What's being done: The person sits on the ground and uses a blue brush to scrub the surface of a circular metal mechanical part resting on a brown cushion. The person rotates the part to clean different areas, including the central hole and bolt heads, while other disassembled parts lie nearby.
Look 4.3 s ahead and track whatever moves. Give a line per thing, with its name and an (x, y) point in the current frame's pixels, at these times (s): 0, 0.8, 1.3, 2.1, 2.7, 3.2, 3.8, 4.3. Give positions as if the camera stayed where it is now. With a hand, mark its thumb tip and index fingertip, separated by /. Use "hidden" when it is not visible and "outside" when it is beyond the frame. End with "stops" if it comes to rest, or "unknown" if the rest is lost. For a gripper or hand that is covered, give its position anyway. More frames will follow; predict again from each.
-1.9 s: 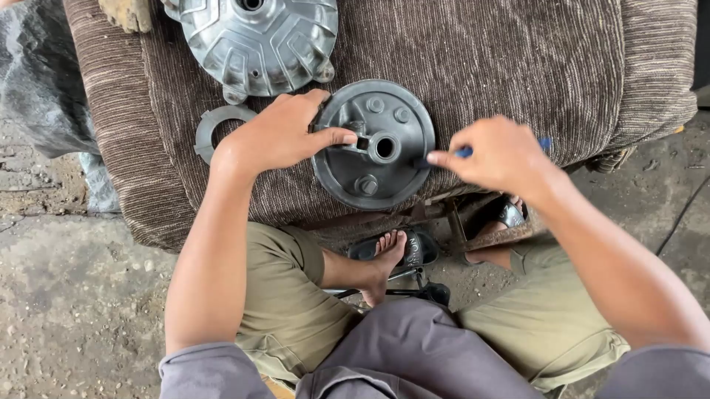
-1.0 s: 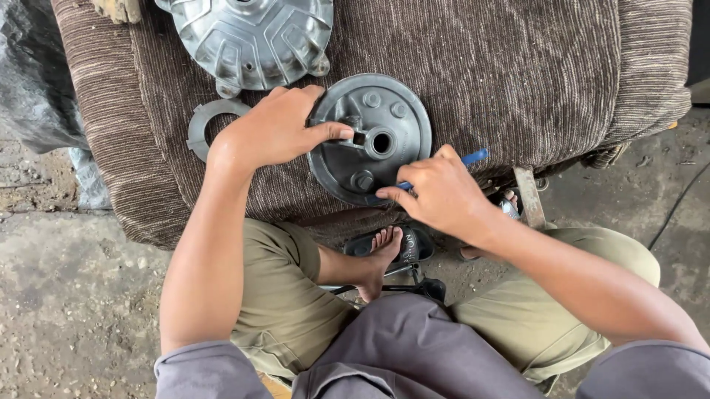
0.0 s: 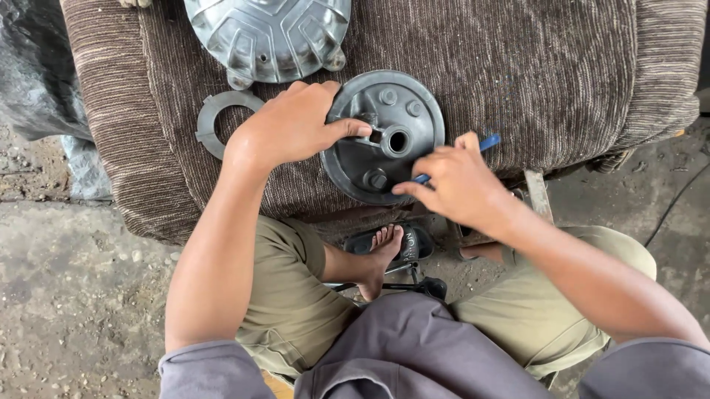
blue brush: (442, 168) (489, 95) (449, 167) (480, 118) (440, 137) (431, 107) (439, 94) (448, 159)
left hand: (364, 126)/(332, 94) (367, 125)/(333, 109) (365, 128)/(329, 110) (370, 125)/(333, 93) (362, 130)/(328, 108) (370, 137)/(333, 117) (371, 140)/(324, 131) (370, 140)/(330, 108)
right hand: (394, 188)/(418, 184) (445, 120)/(466, 114) (398, 187)/(427, 185) (435, 143)/(460, 138) (452, 140)/(464, 164) (440, 109)/(449, 143) (421, 89)/(436, 112) (452, 164)/(466, 200)

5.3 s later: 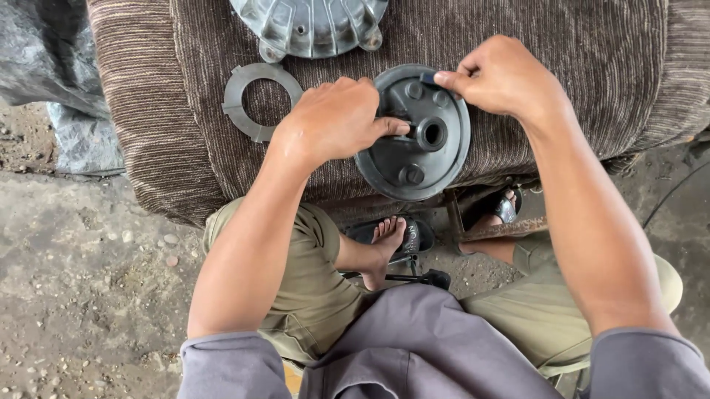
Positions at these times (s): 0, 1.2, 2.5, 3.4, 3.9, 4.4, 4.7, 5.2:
round gray metal brake plate: (413, 132) (414, 136) (413, 135) (416, 138) (417, 139) (416, 139) (436, 133) (441, 108)
blue brush: (446, 82) (457, 97) (483, 177) (465, 178) (466, 173) (467, 151) (483, 197) (503, 147)
left hand: (401, 125)/(353, 122) (400, 130)/(354, 130) (400, 125)/(355, 130) (423, 156)/(377, 99) (431, 154)/(378, 105) (439, 151)/(380, 107) (441, 167)/(413, 75) (455, 153)/(395, 74)
right hand: (443, 77)/(463, 92) (461, 100)/(468, 134) (473, 172)/(486, 184) (472, 184)/(467, 158) (473, 184)/(468, 164) (476, 156)/(466, 137) (477, 190)/(477, 167) (499, 141)/(504, 113)

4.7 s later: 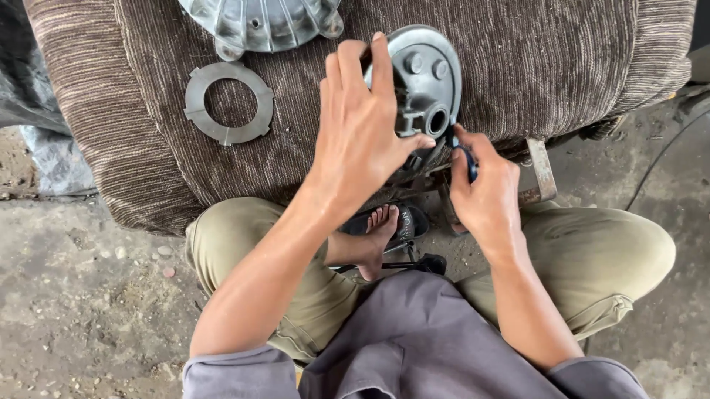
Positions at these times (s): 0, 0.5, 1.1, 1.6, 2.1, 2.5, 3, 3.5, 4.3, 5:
round gray metal brake plate: (413, 100) (414, 73) (390, 81) (385, 87) (385, 84) (383, 81) (389, 80) stops
blue brush: (468, 162) (483, 107) (447, 115) (452, 174) (433, 178) (418, 149) (471, 136) (469, 132) (455, 137) (459, 154)
left hand: (423, 136)/(381, 40) (435, 120)/(361, 39) (415, 112)/(329, 57) (420, 99)/(324, 39) (373, 69)/(326, 32) (358, 65)/(327, 29) (383, 58)/(324, 26) (365, 47)/(345, 26) (367, 53)/(358, 13) (367, 54)/(356, 17)
right hand: (462, 155)/(459, 132) (478, 101)/(480, 70) (456, 117)/(451, 95) (441, 163)/(433, 151) (425, 169)/(415, 168) (422, 154)/(410, 152) (456, 133)/(444, 124) (454, 124)/(444, 123) (432, 129)/(422, 125) (441, 153)/(433, 140)

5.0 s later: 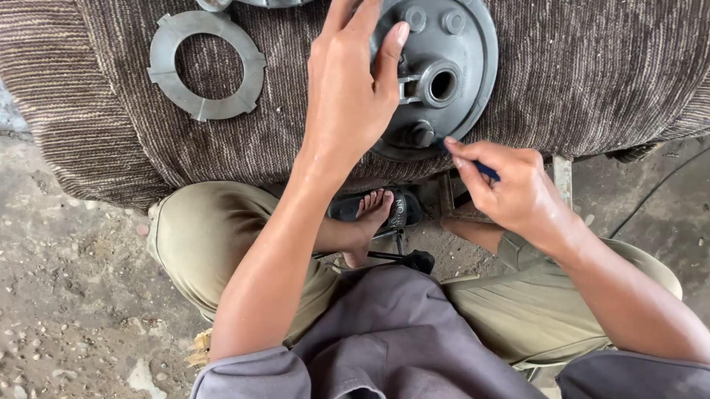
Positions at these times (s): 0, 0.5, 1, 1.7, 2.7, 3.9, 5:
blue brush: (484, 170) (529, 89) (507, 120) (512, 93) (492, 127) (494, 89) (476, 164)
left hand: (398, 34)/outside (399, 37)/outside (393, 38)/outside (395, 38)/outside (385, 39)/outside (396, 43)/outside (390, 46)/(371, 2)
right hand: (463, 165)/(456, 148) (501, 76)/(499, 64) (480, 108)/(475, 101) (481, 88)/(479, 75) (473, 119)/(467, 93) (475, 82)/(477, 71) (462, 160)/(461, 146)

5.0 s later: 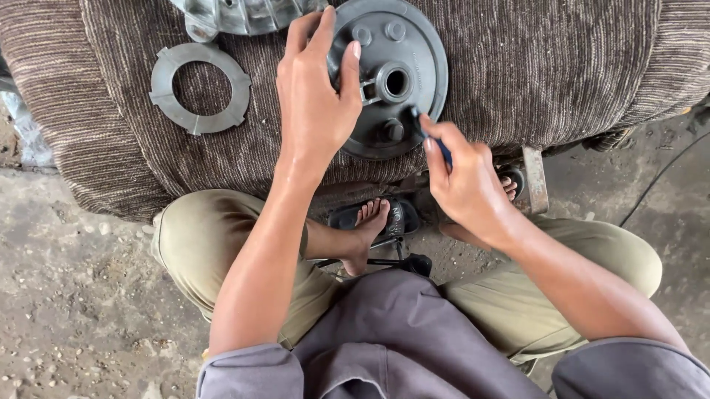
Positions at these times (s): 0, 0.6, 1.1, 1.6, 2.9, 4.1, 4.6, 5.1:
blue brush: (442, 149) (443, 129) (446, 66) (453, 97) (449, 152) (439, 59) (445, 74) (428, 48)
left hand: (352, 49)/(331, 14) (350, 48)/(329, 13) (353, 47)/(334, 11) (353, 47)/(334, 13) (350, 50)/(331, 5) (347, 50)/(328, 3) (344, 51)/(326, 4) (345, 53)/outside
right hand: (428, 146)/(426, 133) (429, 122)/(425, 100) (433, 58)/(433, 39) (436, 91)/(432, 73) (436, 148)/(433, 133) (423, 51)/(420, 35) (429, 72)/(424, 56) (401, 45)/(393, 25)

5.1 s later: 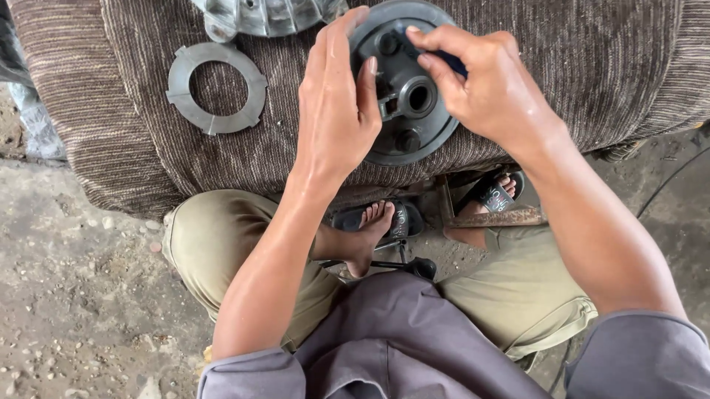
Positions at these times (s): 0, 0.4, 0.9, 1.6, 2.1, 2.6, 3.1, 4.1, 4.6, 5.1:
round gray metal brake plate: (404, 82) (395, 87) (399, 90) (402, 93) (403, 96) (405, 99) (406, 98) (406, 105) (405, 98) (400, 97)
blue brush: (453, 63) (482, 99) (467, 112) (473, 159) (475, 126) (469, 116) (470, 158) (462, 113) (468, 135) (468, 156)
left hand: (369, 66)/(360, 11) (363, 67)/(352, 14) (366, 66)/(352, 12) (368, 68)/(354, 16) (370, 70)/(353, 17) (367, 74)/(353, 22) (358, 69)/(347, 19) (362, 71)/(353, 20) (360, 65)/(350, 31) (360, 64)/(341, 23)
right hand: (425, 59)/(418, 39) (460, 98)/(453, 77) (452, 108)/(440, 88) (460, 157)/(458, 145) (457, 122)/(453, 102) (455, 115)/(450, 89) (458, 159)/(457, 147) (447, 105)/(437, 91) (463, 130)/(446, 118) (459, 150)/(446, 136)

